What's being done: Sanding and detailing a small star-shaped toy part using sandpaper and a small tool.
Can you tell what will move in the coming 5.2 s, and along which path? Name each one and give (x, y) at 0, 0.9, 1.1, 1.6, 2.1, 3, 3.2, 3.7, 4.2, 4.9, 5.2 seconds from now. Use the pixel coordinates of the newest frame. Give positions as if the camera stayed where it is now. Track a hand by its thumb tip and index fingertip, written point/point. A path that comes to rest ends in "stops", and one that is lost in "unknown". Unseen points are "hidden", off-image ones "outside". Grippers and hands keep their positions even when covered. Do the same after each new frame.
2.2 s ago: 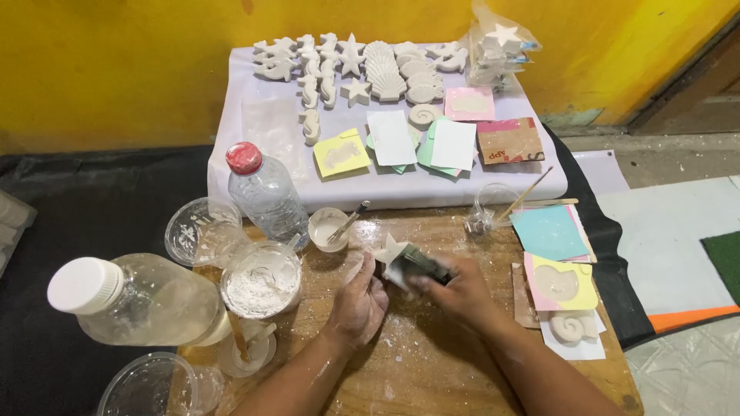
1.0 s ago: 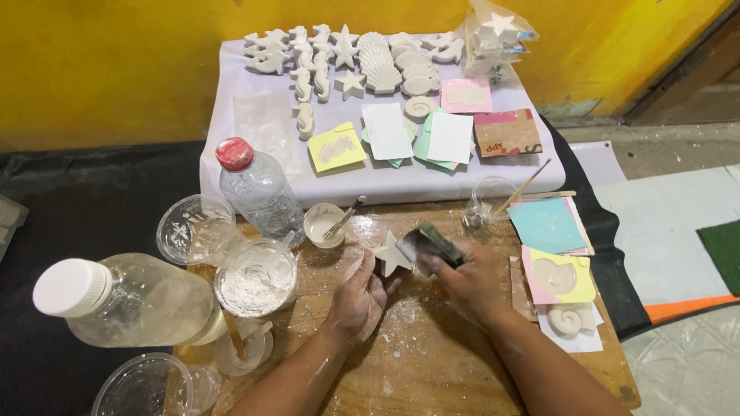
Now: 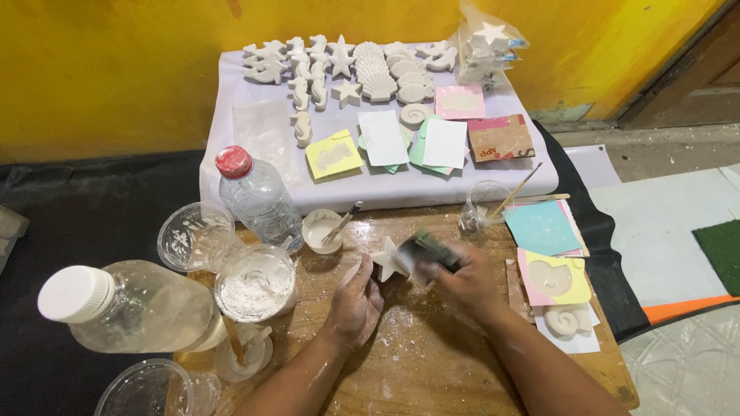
small white plaster star: (388, 259) (394, 270) (389, 270) (390, 274) (393, 279) (397, 278) (393, 282) (390, 274) (388, 272) (387, 255) (387, 258)
folded dark sandpaper: (425, 253) (431, 246) (418, 263) (419, 263) (415, 266) (426, 249) (415, 268) (422, 259) (418, 263) (412, 271) (418, 263)
left hand: (368, 266)/(372, 249) (376, 264)/(387, 255) (373, 270)/(370, 253) (370, 265)/(396, 272) (375, 261)/(403, 262) (379, 263)/(406, 265) (378, 264)/(404, 281) (371, 265)/(395, 260) (373, 297)/(370, 258) (371, 273)/(369, 257) (381, 279)/(382, 256)
right hand: (422, 265)/(430, 275) (424, 255)/(420, 255) (424, 273)/(425, 282) (416, 274)/(422, 281) (418, 282)/(417, 281) (421, 262)/(427, 267) (417, 278)/(420, 284) (418, 270)/(415, 275) (417, 274)/(413, 278) (409, 283)/(418, 297) (414, 274)/(419, 284)

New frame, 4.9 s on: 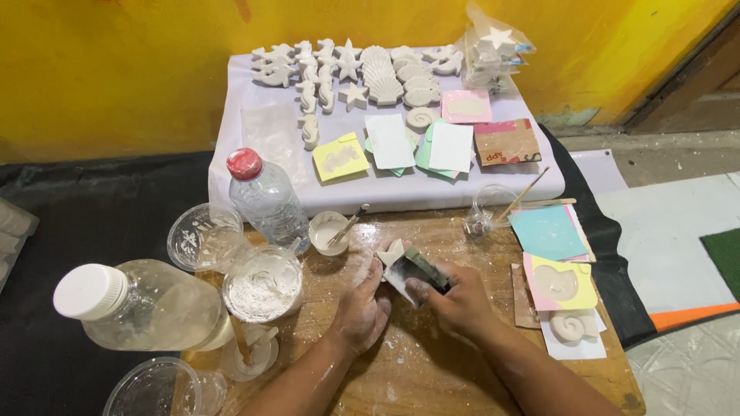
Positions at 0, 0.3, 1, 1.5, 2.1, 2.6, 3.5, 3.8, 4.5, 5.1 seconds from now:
folded dark sandpaper: (417, 273) (424, 265) (421, 266) (422, 263) (445, 239) (449, 255) (443, 279) (440, 277) (431, 288) (436, 295)
left hand: (377, 274)/(375, 258) (387, 280)/(387, 258) (383, 283)/(375, 261) (389, 295)/(377, 258) (379, 264)/(393, 253) (375, 262)/(390, 249) (386, 271)/(386, 253) (393, 267)/(400, 255) (378, 259)/(389, 246) (376, 257)/(385, 243)
right hand: (414, 285)/(423, 299) (420, 276)/(424, 286) (418, 275)/(419, 281) (417, 274)/(422, 282) (443, 249)/(444, 248) (442, 262)/(439, 240) (421, 283)/(425, 260) (418, 278)/(420, 260) (419, 287)/(411, 257) (420, 296)/(412, 267)

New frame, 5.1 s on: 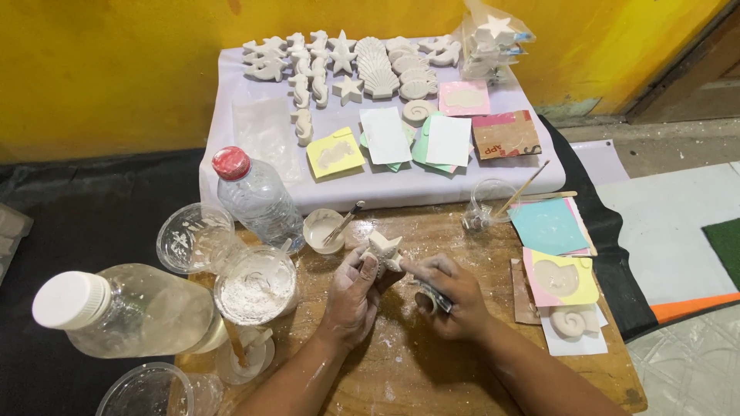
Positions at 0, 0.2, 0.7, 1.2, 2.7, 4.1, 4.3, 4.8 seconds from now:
small white plaster star: (384, 251) (384, 252) (385, 253) (389, 257) (396, 269) stops
folded dark sandpaper: (432, 294) (438, 293) (440, 285) (438, 279) (427, 280) (430, 277) stops
left hand: (371, 257)/(381, 241) (369, 257)/(378, 241) (370, 262)/(372, 240) (380, 269)/(376, 243) (388, 270)/(398, 241) (386, 269)/(398, 255) (385, 267)/(398, 251) (387, 269)/(395, 249)
right hand: (416, 296)/(408, 266) (420, 294)/(410, 269) (423, 284)/(415, 261) (429, 276)/(419, 244) (428, 278)/(424, 272) (427, 281)/(430, 271) stops

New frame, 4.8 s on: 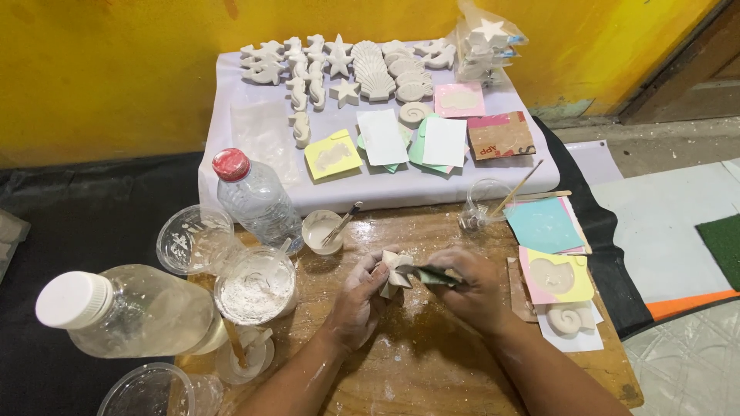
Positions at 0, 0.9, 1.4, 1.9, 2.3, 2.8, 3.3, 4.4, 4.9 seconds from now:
folded dark sandpaper: (430, 275) (428, 276) (426, 279) (434, 269) (440, 267) (428, 272) (431, 274) (441, 257) (430, 266)
left hand: (386, 268)/(394, 248) (388, 269)/(397, 255) (388, 270)/(398, 254) (386, 270)/(397, 254) (387, 269)/(397, 254) (391, 271)/(402, 260) stops

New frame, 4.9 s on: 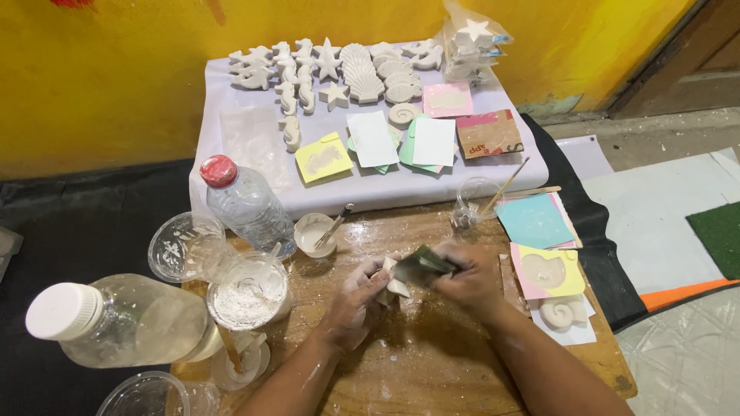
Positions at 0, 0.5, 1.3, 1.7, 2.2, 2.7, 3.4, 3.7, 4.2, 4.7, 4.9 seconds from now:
folded dark sandpaper: (421, 266) (441, 246) (430, 263) (423, 263) (437, 252) (446, 244) (437, 248) (423, 261) (423, 262) (439, 251) (425, 264)
left hand: (385, 276)/(396, 263) (384, 275)/(395, 258) (384, 276)/(396, 264) (384, 277)/(396, 262) (382, 275)/(392, 257) (395, 284)/(383, 244) (399, 284)/(385, 261) (391, 286)/(383, 263) (397, 285)/(385, 267) (398, 283)/(387, 266) (398, 288)/(377, 263)
right hand: (417, 274)/(423, 276) (429, 258)/(435, 250) (422, 273)/(427, 270) (417, 276)/(426, 275) (426, 263)/(432, 263) (436, 255)/(443, 248) (427, 257)/(436, 257) (414, 276)/(421, 271) (413, 273)/(420, 269) (429, 258)/(435, 265) (415, 272)/(420, 267)

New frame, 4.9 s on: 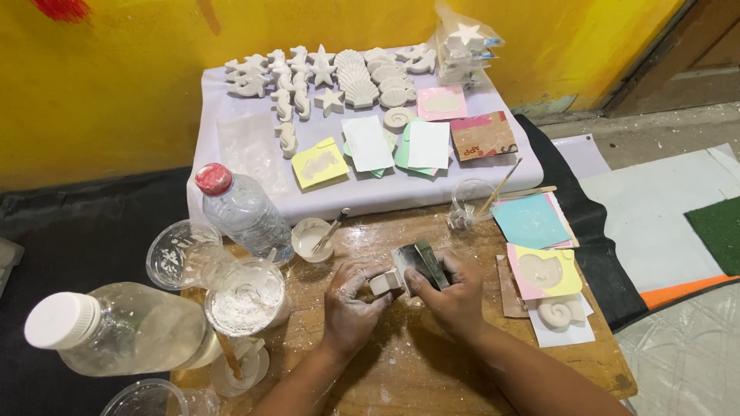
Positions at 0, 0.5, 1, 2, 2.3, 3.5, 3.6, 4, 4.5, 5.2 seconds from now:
folded dark sandpaper: (420, 266) (419, 264) (444, 241) (423, 260) (419, 262) (415, 272) (414, 274) (413, 277) (416, 286) (419, 245)
left hand: (394, 291)/(372, 267) (394, 290)/(376, 266) (389, 295)/(383, 269) (389, 297)/(384, 270) (386, 297)/(383, 271) (394, 306)/(393, 275) (395, 309)/(392, 277) (393, 305)/(393, 275) (390, 299)/(396, 268) (382, 287)/(396, 270)
right hand: (410, 275)/(415, 269) (410, 269)/(418, 272) (432, 249)/(439, 242) (435, 257)/(423, 249) (419, 262)/(416, 253) (408, 290)/(410, 295) (408, 289)/(411, 296) (407, 287)/(419, 300) (407, 289)/(418, 305) (420, 260)/(415, 269)

